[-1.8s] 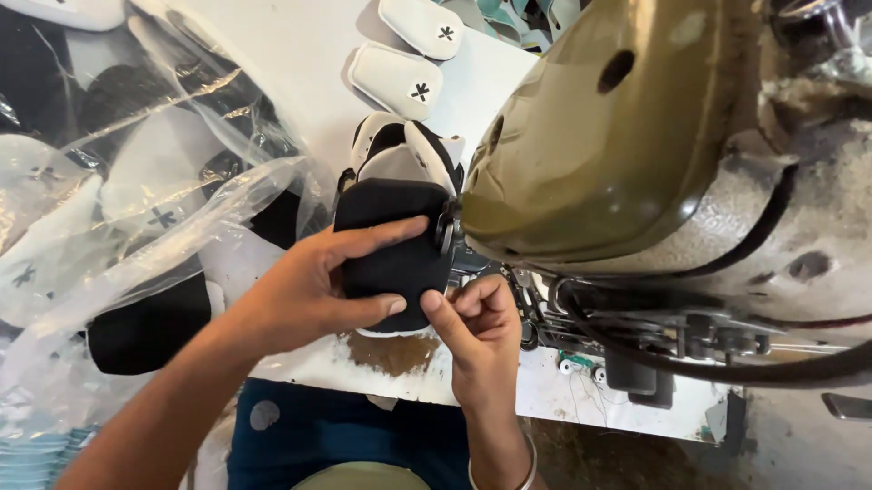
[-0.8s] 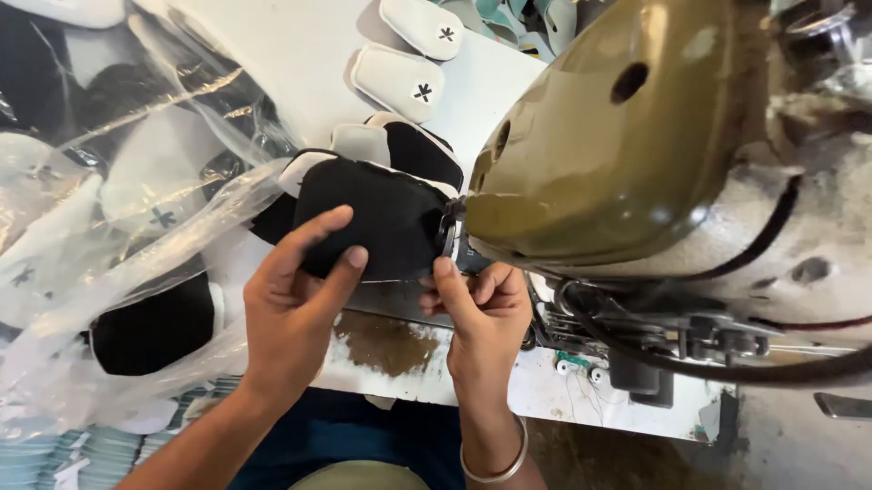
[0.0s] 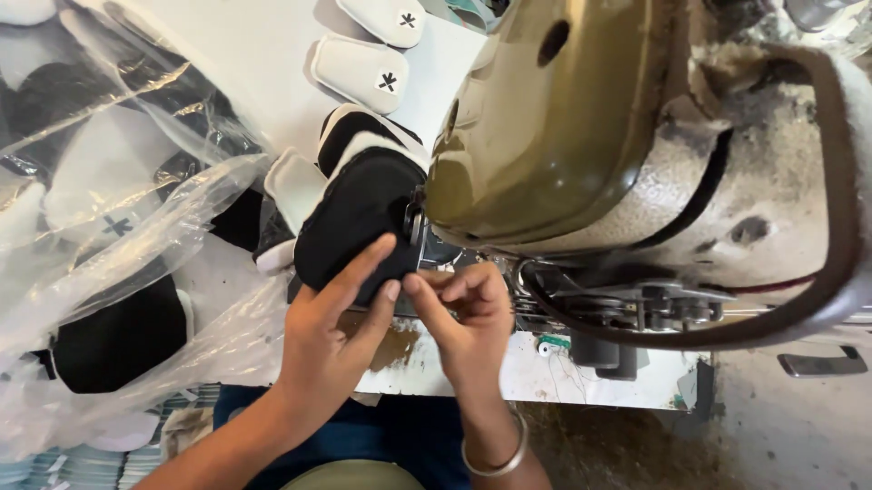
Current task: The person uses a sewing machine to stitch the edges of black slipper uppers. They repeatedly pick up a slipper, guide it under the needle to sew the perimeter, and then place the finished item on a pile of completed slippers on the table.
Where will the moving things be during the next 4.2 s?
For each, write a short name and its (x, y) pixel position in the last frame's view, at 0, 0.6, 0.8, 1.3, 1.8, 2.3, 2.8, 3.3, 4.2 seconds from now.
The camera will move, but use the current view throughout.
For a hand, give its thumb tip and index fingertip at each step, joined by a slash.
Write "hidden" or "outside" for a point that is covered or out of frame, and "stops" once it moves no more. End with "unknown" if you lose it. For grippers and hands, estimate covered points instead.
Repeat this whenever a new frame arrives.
black slipper upper with white edge: (361, 225) (352, 181) stops
black slipper upper with white edge: (120, 338) (120, 338) (80, 353) (225, 352) (323, 450) (330, 341) (302, 367) (299, 380) (313, 375)
left hand: (392, 291)/(385, 242) (316, 284)/(306, 222) (141, 318)/(86, 295) (145, 448)/(41, 390) outside/(261, 446) outside/(278, 447) (283, 482)/(299, 425) (278, 487)/(291, 430) (301, 474)/(309, 413)
right hand: (427, 285)/(462, 296) (662, 342)/(694, 350) (636, 327)/(648, 325) (309, 443)/(330, 389) (361, 474)/(371, 415) (387, 385)/(397, 352) (358, 457)/(364, 428) (349, 481)/(351, 443) (365, 447)/(361, 432)

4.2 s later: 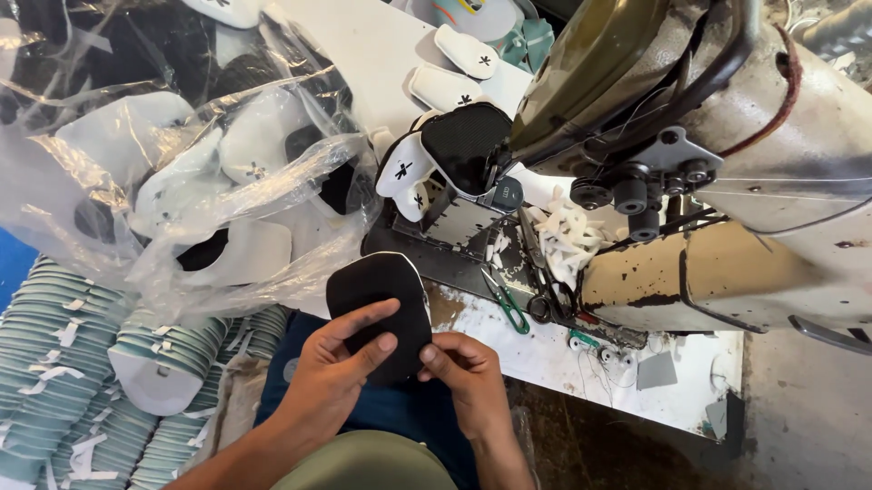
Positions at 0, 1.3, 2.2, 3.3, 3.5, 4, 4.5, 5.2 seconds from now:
black slipper upper with white edge: (380, 313) (435, 247) (449, 184) (448, 145) (418, 162) (420, 194) (439, 185) (452, 145)
left hand: (387, 344)/(394, 308) (459, 305)/(464, 246) (472, 223)/(478, 157) (469, 177)/(478, 116) (468, 198)/(458, 139) (437, 213)/(433, 183) (462, 219)/(462, 188) (355, 216)/(353, 184)
right hand: (428, 351)/(424, 343) (480, 242)/(495, 238) (479, 218)/(496, 211) (485, 195)/(503, 218) (486, 199)/(507, 219) (492, 199)/(510, 222) (486, 219)/(510, 230) (698, 285)/(739, 303)

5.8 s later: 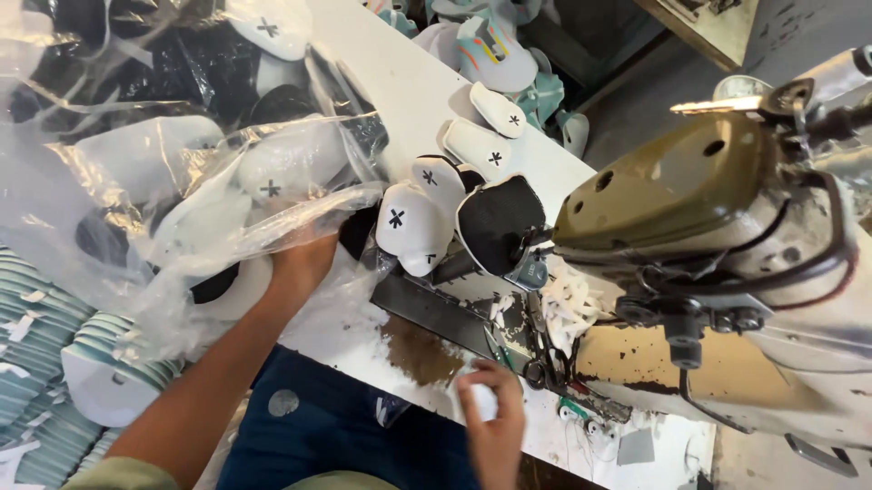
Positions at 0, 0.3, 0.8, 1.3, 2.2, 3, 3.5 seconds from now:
black slipper upper with white edge: (347, 225) (352, 286) (409, 369) (441, 378) (460, 280) (476, 228) (452, 248)
left hand: (334, 224)/(321, 209) (327, 310)/(308, 293) (414, 423)/(429, 407) (476, 441)/(501, 386) (493, 309)/(517, 259) (508, 260)/(530, 208) (469, 259)/(463, 227)
right hand: (468, 382)/(475, 378) (425, 412)/(438, 387) (447, 448)/(473, 404) (504, 396)/(499, 382) (508, 309)/(529, 320) (524, 276)/(539, 304) (525, 281)/(545, 309)

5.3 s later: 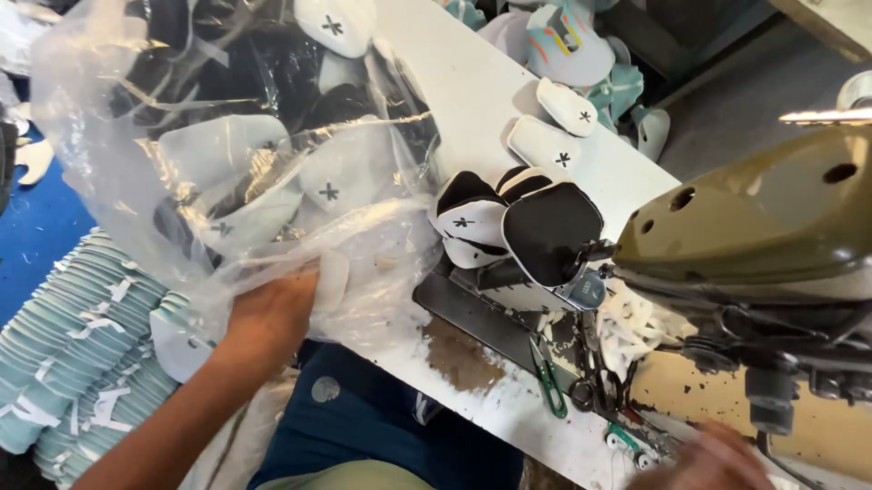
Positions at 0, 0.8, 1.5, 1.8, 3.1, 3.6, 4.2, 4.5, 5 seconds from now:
black slipper upper with white edge: (311, 283) (488, 420) (472, 412) (495, 426) (556, 268) (562, 244) (529, 267) (528, 298) (556, 255)
left hand: (304, 287)/(320, 262) (424, 458)/(439, 465) (469, 426)/(480, 383) (490, 475)/(525, 440) (550, 315)/(585, 260) (567, 292)/(597, 241) (512, 285)/(514, 252) (539, 358)/(546, 321) (561, 307)/(566, 260)
right hand: (669, 457)/(687, 457) (514, 424)/(493, 394) (479, 474)/(481, 456) (521, 444)/(525, 422) (569, 324)/(591, 343) (577, 310)/(592, 335) (578, 315)/(597, 343) (572, 326)/(596, 350) outside

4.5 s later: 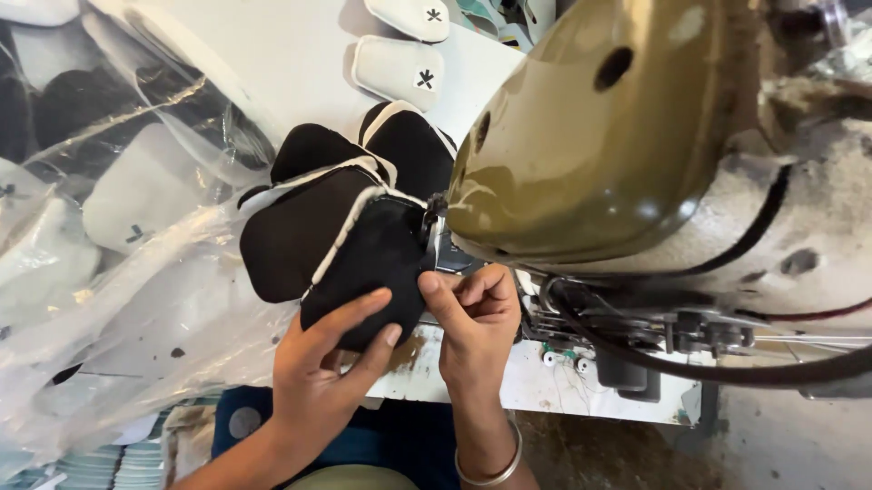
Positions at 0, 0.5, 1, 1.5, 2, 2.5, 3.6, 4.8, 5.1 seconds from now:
black slipper upper with white edge: (368, 269) (373, 210) (382, 204) (382, 204) (382, 204) (382, 204) (382, 204) (382, 204) hidden
black slipper upper with white edge: (140, 191) (140, 191) (140, 191) (133, 258) (333, 434) (330, 429) (380, 345) (381, 214) (373, 191)
left hand: (396, 338)/(383, 297) (394, 275)/(381, 215) (302, 290)/(290, 252) (159, 299)/(125, 267) outside/(300, 449) outside/(336, 457) (411, 420)/(396, 347) (377, 275)/(413, 194) (380, 256)/(397, 171)
right hand: (433, 280)/(469, 297) (731, 369)/(807, 424) (738, 383)/(800, 403) (420, 372)/(433, 349) (378, 464)/(393, 411) outside/(414, 465) (431, 336)/(433, 322) (418, 282)/(454, 302) (428, 265)/(455, 296)

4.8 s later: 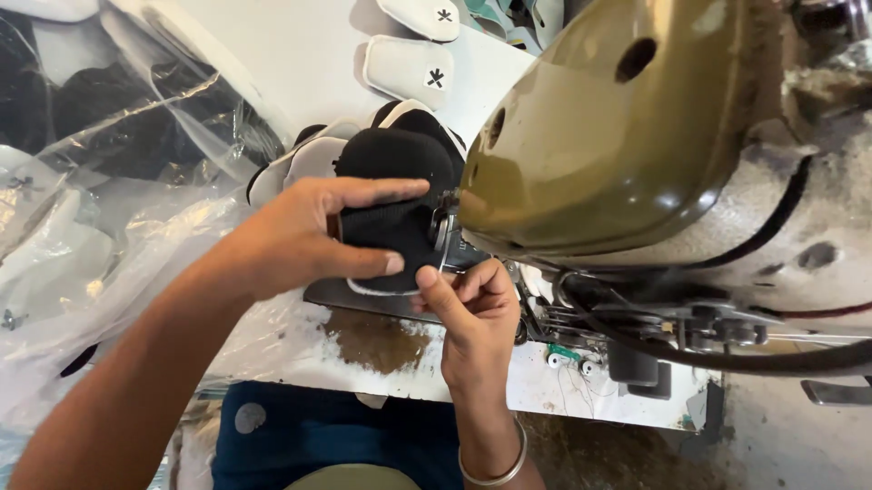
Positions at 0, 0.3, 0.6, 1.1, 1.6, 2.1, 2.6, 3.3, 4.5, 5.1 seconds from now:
black slipper upper with white edge: (392, 211) (384, 189) (354, 230) (363, 258) (386, 257) (397, 212) (401, 182) stops
black slipper upper with white edge: hidden hidden hidden hidden hidden hidden hidden hidden (154, 385) (246, 378)
clear plastic bag of slipper uppers: (129, 225) (129, 225) (129, 225) (129, 225) (129, 225) (129, 225) (129, 225) (129, 225) outside outside
white slipper upper with black star: (409, 69) (409, 69) (409, 69) (409, 69) (409, 69) (409, 69) (409, 69) (384, 64) hidden hidden
left hand: (394, 267)/(428, 191) (397, 249)/(413, 168) (390, 290)/(379, 250) (370, 314)/(359, 281) (421, 319)/(418, 284) (434, 283)/(431, 231) (382, 288)/(367, 222) (166, 461)/(157, 431) outside (237, 471)/(188, 429)
right hand: (431, 275)/(465, 295) (441, 259)/(466, 289) (431, 274)/(467, 292) (453, 263)/(474, 296) (458, 267)/(486, 298) (678, 350)/(751, 401) (765, 359)/(791, 387) (435, 88)/(446, 49) (192, 443)/(245, 330) (270, 405)/(299, 345)

